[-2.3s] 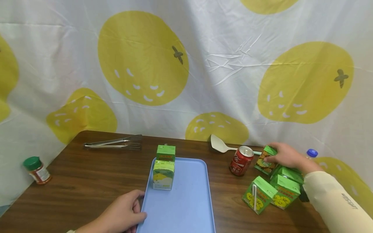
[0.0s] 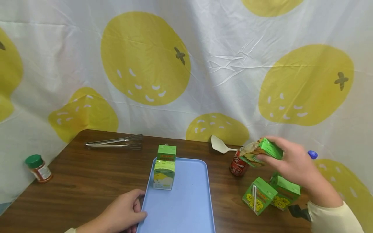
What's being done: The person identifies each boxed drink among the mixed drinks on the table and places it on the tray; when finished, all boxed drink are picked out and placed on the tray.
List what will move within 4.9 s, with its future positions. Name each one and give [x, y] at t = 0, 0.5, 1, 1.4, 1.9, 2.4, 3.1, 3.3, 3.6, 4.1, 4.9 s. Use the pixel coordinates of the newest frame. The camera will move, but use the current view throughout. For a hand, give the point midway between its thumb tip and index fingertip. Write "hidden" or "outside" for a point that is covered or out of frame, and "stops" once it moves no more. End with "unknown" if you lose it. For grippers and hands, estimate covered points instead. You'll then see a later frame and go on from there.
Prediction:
green and brown drink carton: [260, 153] [239, 159] [218, 172] [201, 180] [182, 187] [169, 193] [165, 193] [163, 194] stops
right hand: [257, 147] [238, 154] [217, 166] [201, 172] [182, 181] [169, 186] [164, 184] [162, 183] stops

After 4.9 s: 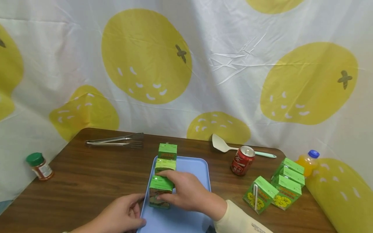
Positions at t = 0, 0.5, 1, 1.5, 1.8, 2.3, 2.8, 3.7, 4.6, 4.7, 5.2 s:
green chrysanthemum tea carton: [260, 195] [260, 195] [260, 195] [260, 195] [260, 195] [260, 195] [260, 195] [267, 197] [263, 191] [262, 191] [256, 189]
right hand: [161, 182] [175, 180] [213, 174] [241, 170] [246, 169] [249, 174] [252, 179] [257, 186] [251, 183] [250, 182] [245, 179]

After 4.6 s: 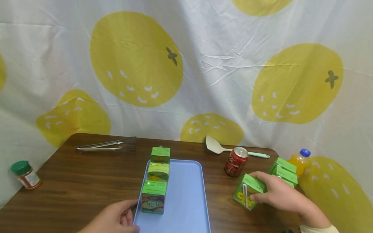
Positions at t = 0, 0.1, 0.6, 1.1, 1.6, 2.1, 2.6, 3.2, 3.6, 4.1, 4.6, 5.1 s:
green chrysanthemum tea carton: [249, 192] [248, 191] [242, 190] [234, 185] [227, 181] [212, 170] [202, 164] [194, 161] [192, 161] stops
right hand: [245, 184] [244, 183] [239, 180] [234, 175] [229, 172] [214, 164] [204, 157] [195, 154] [194, 153] [192, 154] stops

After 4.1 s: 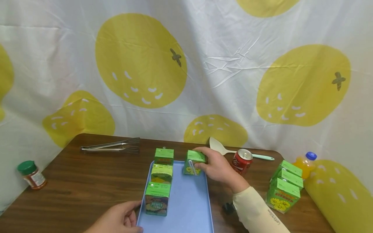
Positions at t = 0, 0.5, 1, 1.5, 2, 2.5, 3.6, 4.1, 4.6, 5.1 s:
right hand: [196, 155] [195, 153] [195, 152] [196, 152] [196, 153] [198, 153] [217, 164] [235, 171] [251, 175] [264, 180]

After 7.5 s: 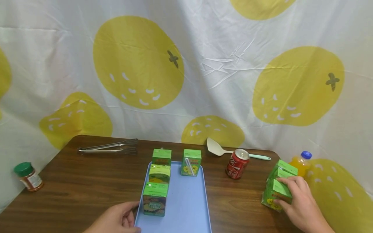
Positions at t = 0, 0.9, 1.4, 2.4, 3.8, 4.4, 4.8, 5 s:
green chrysanthemum tea carton: [276, 195] [278, 196] [278, 196] [277, 195] [241, 188] [216, 179] [202, 177] [198, 176]
right hand: [272, 186] [273, 188] [274, 187] [273, 187] [239, 181] [215, 174] [203, 171] [199, 170]

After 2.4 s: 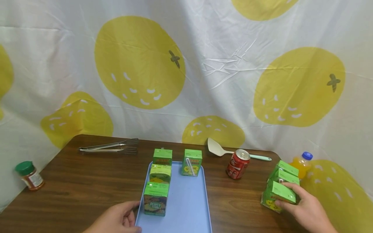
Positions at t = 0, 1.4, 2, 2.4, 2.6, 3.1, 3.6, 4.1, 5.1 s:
green chrysanthemum tea carton: [277, 196] [241, 188] [217, 180] [203, 177] [199, 176] [194, 177] stops
right hand: [274, 187] [239, 181] [216, 174] [203, 171] [199, 170] [194, 170] [192, 170] [192, 169] [226, 174]

